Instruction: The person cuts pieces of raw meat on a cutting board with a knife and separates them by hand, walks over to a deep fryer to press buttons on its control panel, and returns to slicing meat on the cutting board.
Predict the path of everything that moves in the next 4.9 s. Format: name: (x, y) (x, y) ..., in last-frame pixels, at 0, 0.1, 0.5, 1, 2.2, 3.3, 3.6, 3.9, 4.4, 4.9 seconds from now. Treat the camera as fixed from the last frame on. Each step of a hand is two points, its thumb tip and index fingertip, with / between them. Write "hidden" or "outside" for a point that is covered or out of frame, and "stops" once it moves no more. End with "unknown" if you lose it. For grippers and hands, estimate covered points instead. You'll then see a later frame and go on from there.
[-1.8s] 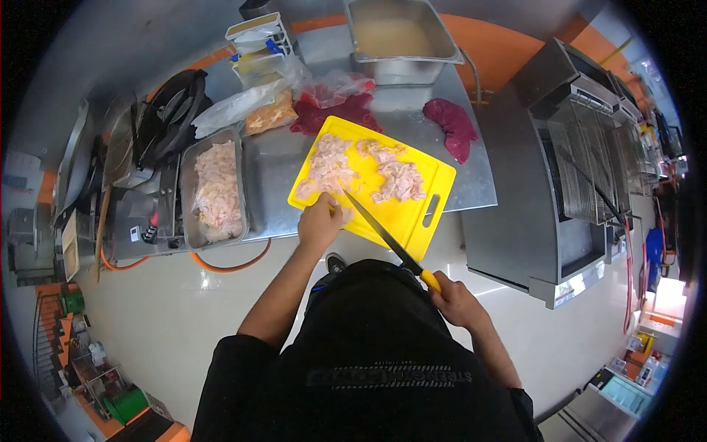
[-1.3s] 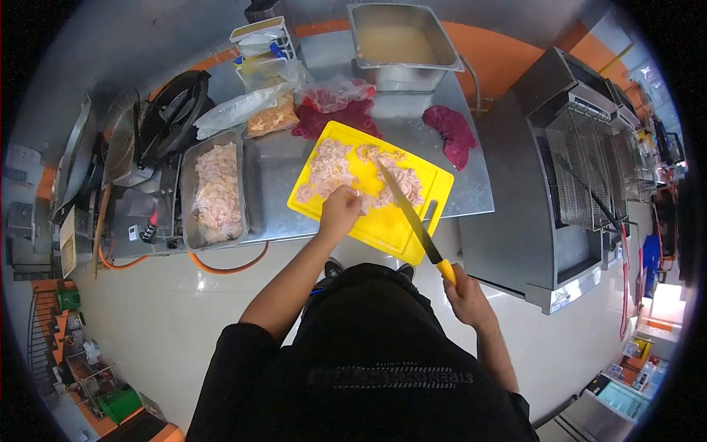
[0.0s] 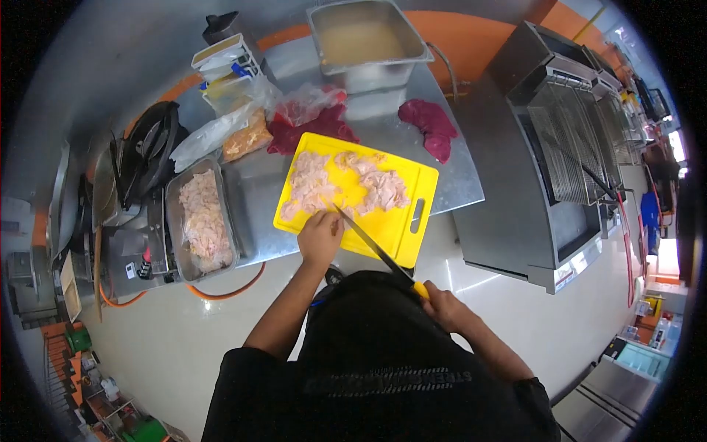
long knife with yellow handle: (381, 253) (379, 249) (379, 245) (401, 265) (443, 216) (443, 187) (404, 197) stops
large piece of raw chicken skin: hidden hidden hidden hidden (379, 188) (368, 193) (344, 172) (284, 202) (275, 244) (335, 234)
left hand: (340, 221)/(336, 218) (341, 218)/(337, 216) (334, 220)/(331, 220) (334, 216)/(329, 213) (336, 185)/(335, 182) (364, 199)/(358, 190) (345, 175)/(342, 167) (281, 193)/(284, 187) (277, 241)/(273, 234) (325, 240)/(319, 238)
right hand: (420, 300)/(423, 289) (417, 294)/(419, 283) (410, 285)/(418, 275) (437, 310)/(445, 300) (444, 251)/(451, 241) (431, 231)/(441, 215) (393, 225)/(396, 202) (353, 223)/(350, 212) (332, 199)/(318, 172) (352, 239)/(349, 228)

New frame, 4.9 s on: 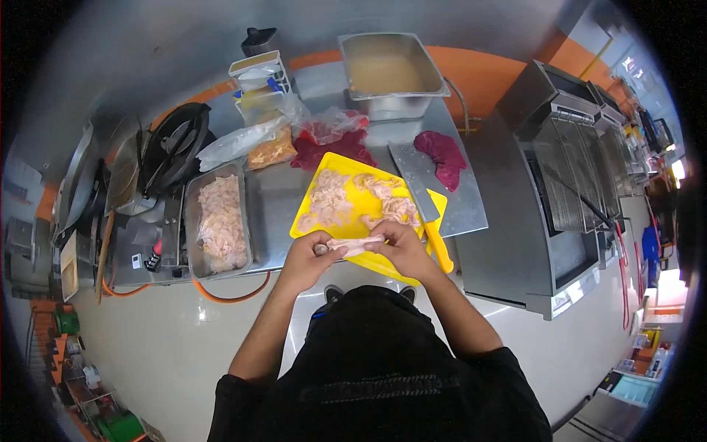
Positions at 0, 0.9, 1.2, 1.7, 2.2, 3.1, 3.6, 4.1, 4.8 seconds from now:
large piece of raw chicken skin: (350, 245) (313, 234) (334, 241) (347, 231) (346, 241) (328, 240) (336, 231) (273, 232) (310, 250)
left hand: (342, 248)/(336, 246) (316, 234)/(313, 218) (339, 246)/(333, 232) (326, 229)/(325, 225) (341, 246)/(339, 235) (327, 238)/(331, 232) (313, 231)/(314, 227) (270, 225)/(272, 222) (295, 241)/(304, 240)
right hand: (367, 251)/(364, 240) (395, 203)/(396, 185) (343, 249)/(337, 233) (367, 230)/(366, 221) (361, 238)/(360, 229) (346, 250)/(342, 239) (385, 233)/(384, 226) (445, 153)/(445, 147) (396, 184)/(385, 171)

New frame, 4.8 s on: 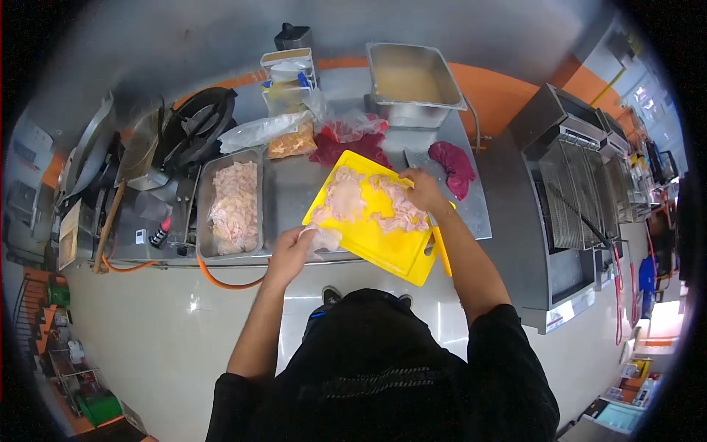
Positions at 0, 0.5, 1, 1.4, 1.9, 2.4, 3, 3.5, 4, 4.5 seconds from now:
long knife with yellow handle: (425, 173) (425, 173) (425, 173) (425, 173) (433, 207) (418, 237) (390, 266) (384, 263) (397, 268) (410, 271)
large piece of raw chicken skin: (324, 239) (335, 234) (377, 225) (368, 228) (368, 227) (361, 230) (366, 228) (368, 224) (374, 224) (374, 224)
left hand: (312, 227)/(320, 228) (333, 219)/(335, 216) (376, 218)/(373, 216) (351, 229)/(344, 230) (357, 219)/(353, 217) (346, 237)/(341, 226) (348, 233)/(342, 231) (354, 240)/(351, 236) (326, 225)/(321, 225) (333, 183)/(330, 178)
right hand: (409, 186)/(401, 173) (385, 229)/(383, 220) (379, 224)/(378, 216) (384, 218)/(386, 202) (439, 261)/(453, 242) (442, 286)/(444, 281) (426, 304)/(433, 296) (414, 300)/(422, 293) (436, 305)/(445, 297) (444, 313)/(451, 306)

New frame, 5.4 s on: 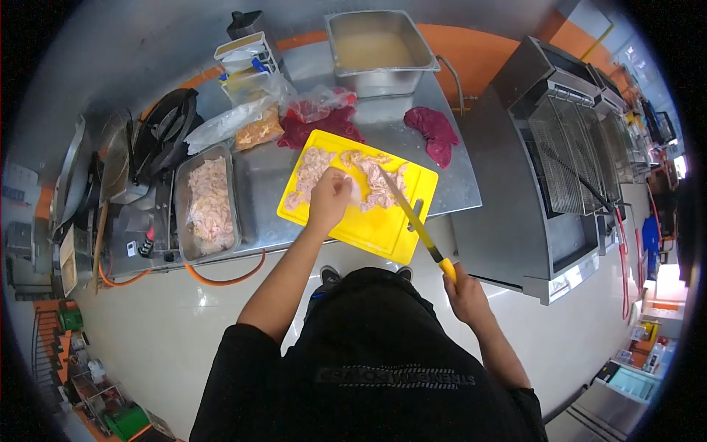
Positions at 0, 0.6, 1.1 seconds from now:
long knife with yellow handle: (419, 227) (388, 247) (389, 248)
large piece of raw chicken skin: (355, 192) (355, 207) (358, 204)
left hand: (348, 180)/(345, 177) (339, 213)/(335, 209) (345, 208)/(341, 203)
right hand: (445, 276)/(454, 271) (425, 290)/(433, 281) (423, 292)/(431, 283)

